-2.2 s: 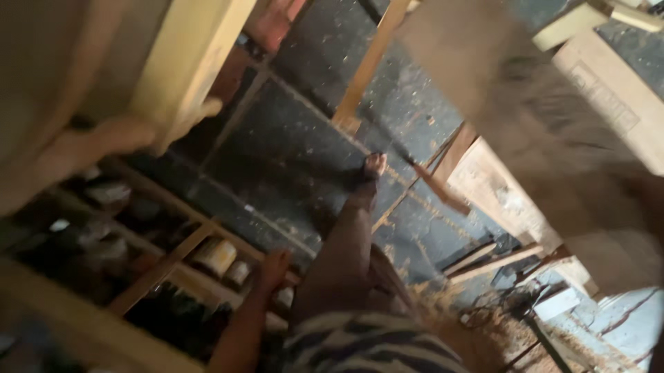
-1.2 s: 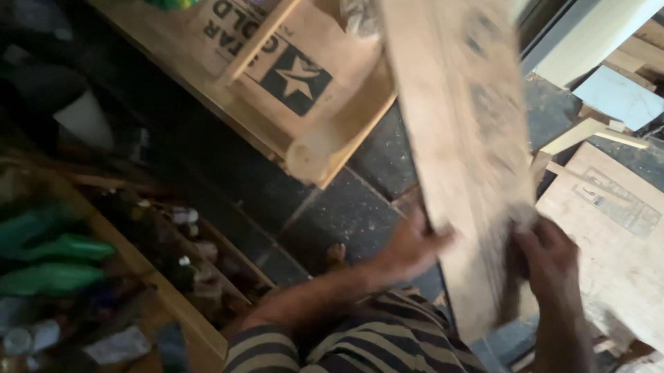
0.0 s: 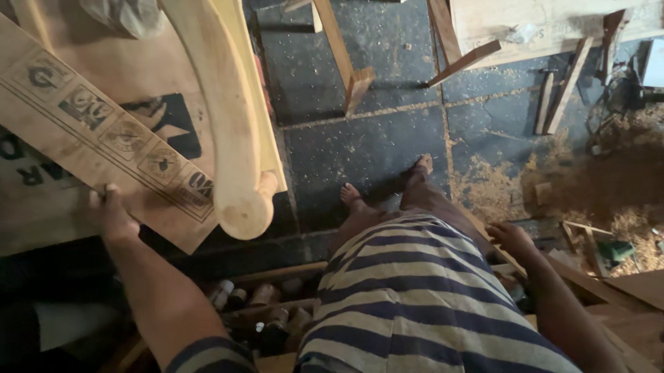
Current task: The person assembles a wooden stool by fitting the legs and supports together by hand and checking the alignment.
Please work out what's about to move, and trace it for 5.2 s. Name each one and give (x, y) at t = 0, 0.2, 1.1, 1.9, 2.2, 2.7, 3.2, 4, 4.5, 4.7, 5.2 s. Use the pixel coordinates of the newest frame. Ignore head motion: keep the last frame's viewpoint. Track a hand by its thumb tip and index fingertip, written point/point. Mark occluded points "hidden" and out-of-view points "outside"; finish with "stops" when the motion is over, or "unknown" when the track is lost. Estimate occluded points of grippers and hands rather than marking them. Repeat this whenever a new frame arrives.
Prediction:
printed plywood strip: (83, 130) (92, 131) (124, 136) hidden hidden hidden hidden hidden hidden hidden hidden
wooden stool frame: (389, 36) (389, 36) (389, 36) (389, 36) (384, 1) outside (376, 40) outside outside outside outside
left hand: (113, 186)/(108, 178) (121, 192)/(118, 184) (342, 229)/(337, 229) outside outside (305, 3)/(310, 20) (330, 45)/(332, 62) (363, 19)/(356, 30) outside outside outside
right hand: (484, 225)/(483, 225) (482, 224)/(482, 226) (552, 107)/(543, 111) outside outside outside (452, 72)/(464, 65) (525, 51)/(532, 51) (556, 38)/(563, 39) (564, 35)/(572, 34) (580, 21)/(587, 22)

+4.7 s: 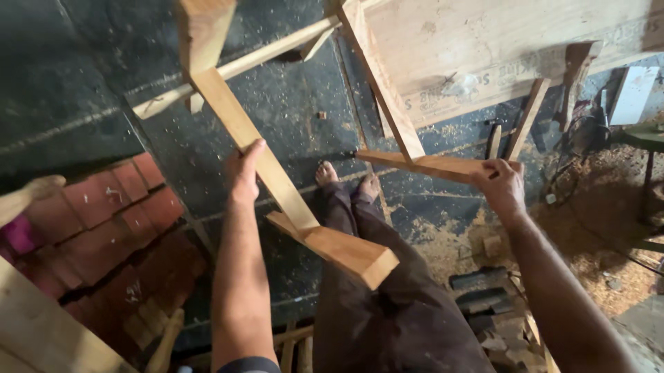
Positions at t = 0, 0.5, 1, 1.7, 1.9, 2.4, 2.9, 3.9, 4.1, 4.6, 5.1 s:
wooden stool frame: (316, 119) (334, 118) (327, 112) (314, 106) (318, 114) (360, 143) (407, 143) (476, 85) (481, 76) (495, 53) (510, 54)
left hand: (259, 142)/(258, 142) (280, 131)/(274, 130) (286, 128)/(281, 126) (294, 135)/(291, 133) (313, 148)/(309, 144) (383, 182)/(373, 174) (453, 194)/(437, 184) (598, 68)/(576, 68) (636, 73)/(616, 69) (390, 128)/(362, 130) (399, 115)/(371, 120)
right hand: (472, 175)/(487, 165) (492, 159)/(505, 151) (341, 84)/(367, 54) (241, 0)/outside (266, 14)/(287, 3) (390, 60)/(391, 47) (608, 54)/(535, 24) outside outside outside outside

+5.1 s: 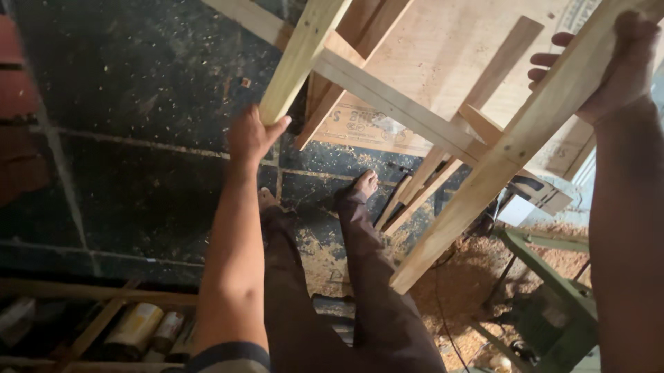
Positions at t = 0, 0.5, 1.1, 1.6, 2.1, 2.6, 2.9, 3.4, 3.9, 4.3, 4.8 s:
wooden stool frame: (405, 114) (426, 128) (436, 135) (431, 139) (431, 140) (436, 142) (437, 142) (439, 141) (445, 137) stops
left hand: (289, 119)/(260, 111) (321, 143)/(299, 132) (339, 154)/(318, 143) (339, 155)/(319, 145) (338, 156)/(315, 148) (340, 155)/(318, 143) (339, 154)/(318, 145) (340, 155)/(318, 146) (349, 153)/(327, 144) (346, 153)/(325, 143) (344, 152)/(321, 142)
right hand: (654, 28)/(558, 40) (633, 72)/(575, 78) (611, 89)/(570, 91) (592, 146)/(607, 134) (495, 210)/(483, 214) (499, 209)/(487, 206) (500, 208)/(489, 207) (503, 207)/(492, 205) (511, 198)/(496, 198) stops

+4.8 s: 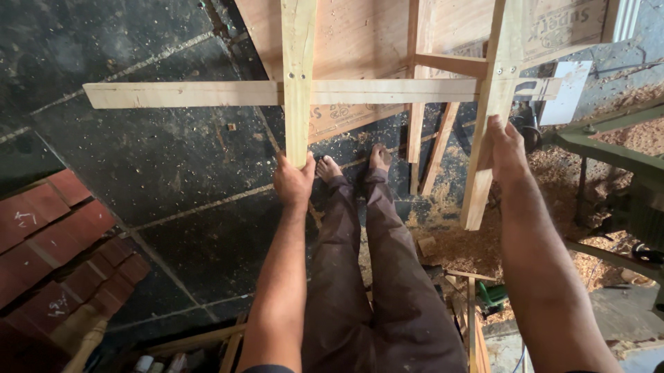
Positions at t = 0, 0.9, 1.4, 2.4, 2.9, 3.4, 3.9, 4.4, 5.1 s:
left hand: (310, 153)/(288, 155) (312, 154)/(289, 152) (309, 155)/(290, 153) (309, 154)/(292, 153) (303, 157)/(288, 154) (302, 161)/(286, 160) (301, 161)/(287, 160) (301, 161)/(285, 161) (296, 172)/(263, 160)
right hand: (496, 117)/(487, 121) (493, 106)/(483, 114) (493, 107)/(481, 113) (490, 104)/(477, 110) (486, 112)/(479, 122) (485, 110)/(474, 112) (494, 104)/(475, 114) (495, 105)/(481, 110) (472, 170)/(478, 171)

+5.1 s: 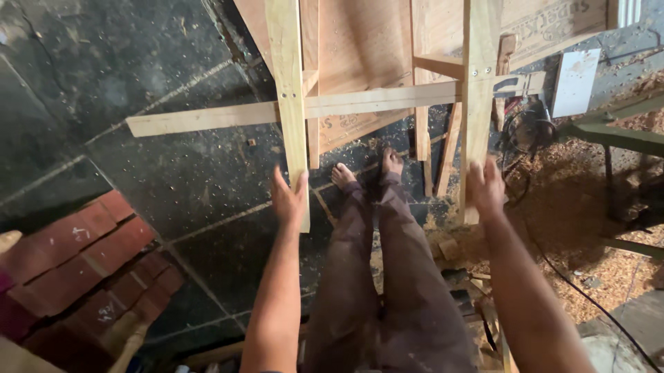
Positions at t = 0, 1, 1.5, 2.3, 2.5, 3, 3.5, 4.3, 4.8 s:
left hand: (305, 174)/(276, 165) (274, 249)/(271, 248) (256, 260)/(252, 256) (316, 315)/(308, 307) (310, 338)/(303, 331) (317, 357)/(310, 348) (322, 362)/(315, 353) (322, 347)/(315, 340) (331, 353)/(328, 348)
right hand: (474, 161)/(483, 163) (468, 311)/(461, 301) (476, 354)/(479, 326) (492, 340)/(491, 319) (482, 332)/(479, 313) (468, 323)/(464, 308) (472, 324)/(468, 313) outside (547, 369)/(547, 369)

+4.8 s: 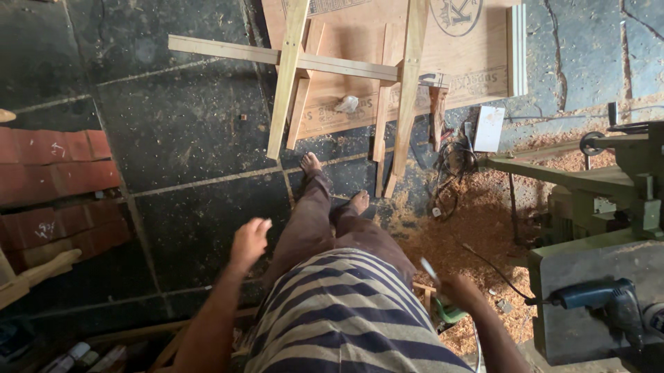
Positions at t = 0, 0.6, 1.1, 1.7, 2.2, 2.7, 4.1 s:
white pen with blue cap: (430, 270) (436, 261) (425, 285) (432, 272) (442, 266) (438, 267) hidden
left hand: (269, 221)/(267, 225) (426, 367)/(439, 357) outside outside outside outside (309, 211)/(308, 205)
right hand: (437, 287)/(438, 291) (425, 275)/(423, 265) (427, 292)/(422, 285) (429, 277)/(429, 277) (437, 272)/(434, 279) (431, 278)/(429, 277) (416, 273)/(419, 281)

